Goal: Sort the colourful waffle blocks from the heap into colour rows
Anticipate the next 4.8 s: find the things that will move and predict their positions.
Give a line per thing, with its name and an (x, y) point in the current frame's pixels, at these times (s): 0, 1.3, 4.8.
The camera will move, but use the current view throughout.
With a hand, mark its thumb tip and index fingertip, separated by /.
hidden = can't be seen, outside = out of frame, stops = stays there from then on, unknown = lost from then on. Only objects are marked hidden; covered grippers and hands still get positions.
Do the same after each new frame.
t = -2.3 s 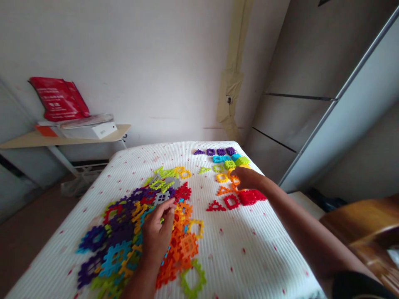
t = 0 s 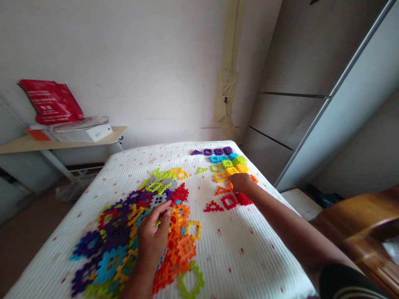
right hand: (237, 191)/(230, 183) (253, 204)/(253, 194) (255, 197)/(246, 189)

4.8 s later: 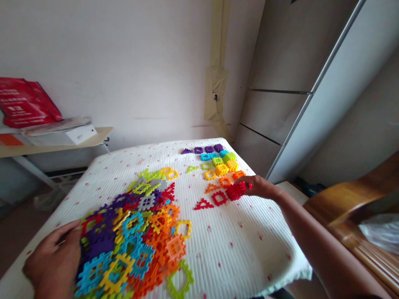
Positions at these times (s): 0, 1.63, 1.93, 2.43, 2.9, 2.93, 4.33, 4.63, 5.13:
red triangle block: (169, 192) (170, 193) (175, 185) (185, 191) (182, 192) (183, 192) (200, 203) (200, 203) (199, 210)
right hand: (244, 192)/(235, 185) (170, 187)/(174, 181) (176, 180)/(177, 175) (188, 182)/(182, 181) (185, 194)/(183, 189) (185, 194)/(184, 189) (205, 207)/(201, 203) (204, 208)/(201, 204) (206, 211)/(198, 206)

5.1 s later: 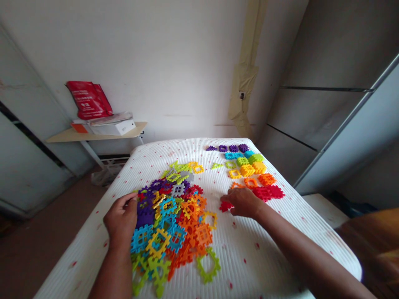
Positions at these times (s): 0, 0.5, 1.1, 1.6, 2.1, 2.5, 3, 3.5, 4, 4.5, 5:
red square frame block: (196, 190) (191, 191) (193, 189) (201, 197) (203, 206) (212, 213) (246, 197) (244, 197) hidden hidden hidden
left hand: (135, 198)/(136, 193) (135, 199)/(135, 194) (136, 198)/(136, 194) (174, 194)/(176, 190) (201, 206)/(200, 200) (214, 215)/(210, 209) (174, 221)/(172, 213) (186, 225)/(186, 218) (190, 194)/(195, 193) (197, 185)/(200, 188) (193, 186)/(196, 187)
right hand: (231, 207)/(224, 201) (196, 192)/(190, 192) (201, 194)/(199, 192) (212, 203)/(208, 203) (217, 209)/(210, 200) (216, 226)/(209, 210) (253, 201)/(247, 195) (251, 201)/(244, 196) (233, 193)/(229, 192) (229, 191)/(227, 194) (226, 196)/(223, 196)

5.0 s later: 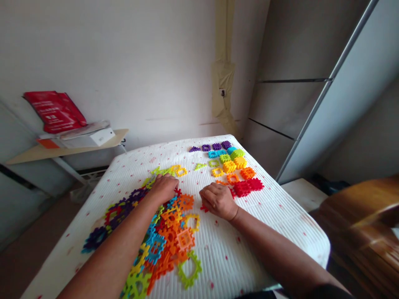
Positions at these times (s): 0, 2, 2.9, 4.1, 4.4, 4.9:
red triangle block: (204, 208) (204, 208) (207, 205) (207, 201) (210, 201) (210, 201)
red square waffle block: (178, 192) (244, 186) stops
left hand: (174, 191)/(177, 191) (179, 246)/(183, 242) (177, 248)/(183, 245) (177, 250)/(183, 247) (177, 250)/(183, 246) (169, 242)/(173, 236)
right hand: (204, 197)/(202, 198) (244, 193)/(240, 184) (211, 206)/(207, 202) (211, 204)/(209, 199) (204, 206)/(202, 198) (189, 207)/(188, 198)

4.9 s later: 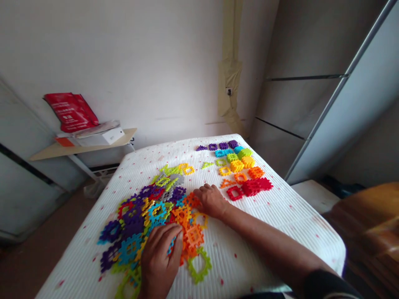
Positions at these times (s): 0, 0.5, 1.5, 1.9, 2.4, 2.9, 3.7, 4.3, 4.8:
orange square waffle block: (193, 200) (189, 206) (185, 212) (231, 167) (257, 169) stops
orange square frame block: hidden hidden hidden (190, 201) (190, 201) (190, 201) (190, 201) (199, 191) (236, 168)
left hand: (180, 237)/(184, 231) (182, 216)/(180, 208) (180, 219)/(177, 213) (177, 217)/(174, 210) (179, 216)/(176, 212) (178, 217)/(177, 212) (171, 218)/(175, 213) stops
right hand: (198, 205)/(197, 196) (198, 213)/(186, 194) (186, 229)/(183, 203) (229, 177)/(225, 159) (262, 174)/(253, 164) (262, 174)/(252, 163) (205, 206)/(197, 203) (204, 197)/(193, 189) (243, 176)/(237, 166)

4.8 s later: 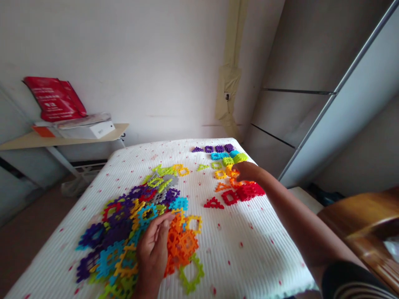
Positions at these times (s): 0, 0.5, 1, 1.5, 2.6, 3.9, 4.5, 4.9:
orange square frame block: (233, 172) (234, 179) (232, 178) (233, 183) stops
yellow square frame block: (193, 224) (193, 224) (193, 224) (193, 224) (193, 220) (178, 219) (219, 173) (220, 174)
left hand: (168, 222)/(170, 216) (168, 222)/(170, 217) (168, 222)/(170, 216) (168, 222)/(170, 216) (171, 224)/(174, 217) (175, 223)/(164, 208) stops
right hand: (239, 180)/(233, 171) (240, 184)/(233, 178) (233, 183)/(229, 175) (232, 181)/(230, 176) (198, 228)/(193, 216) (182, 227)/(176, 213) (223, 177)/(217, 169) (223, 178)/(217, 171)

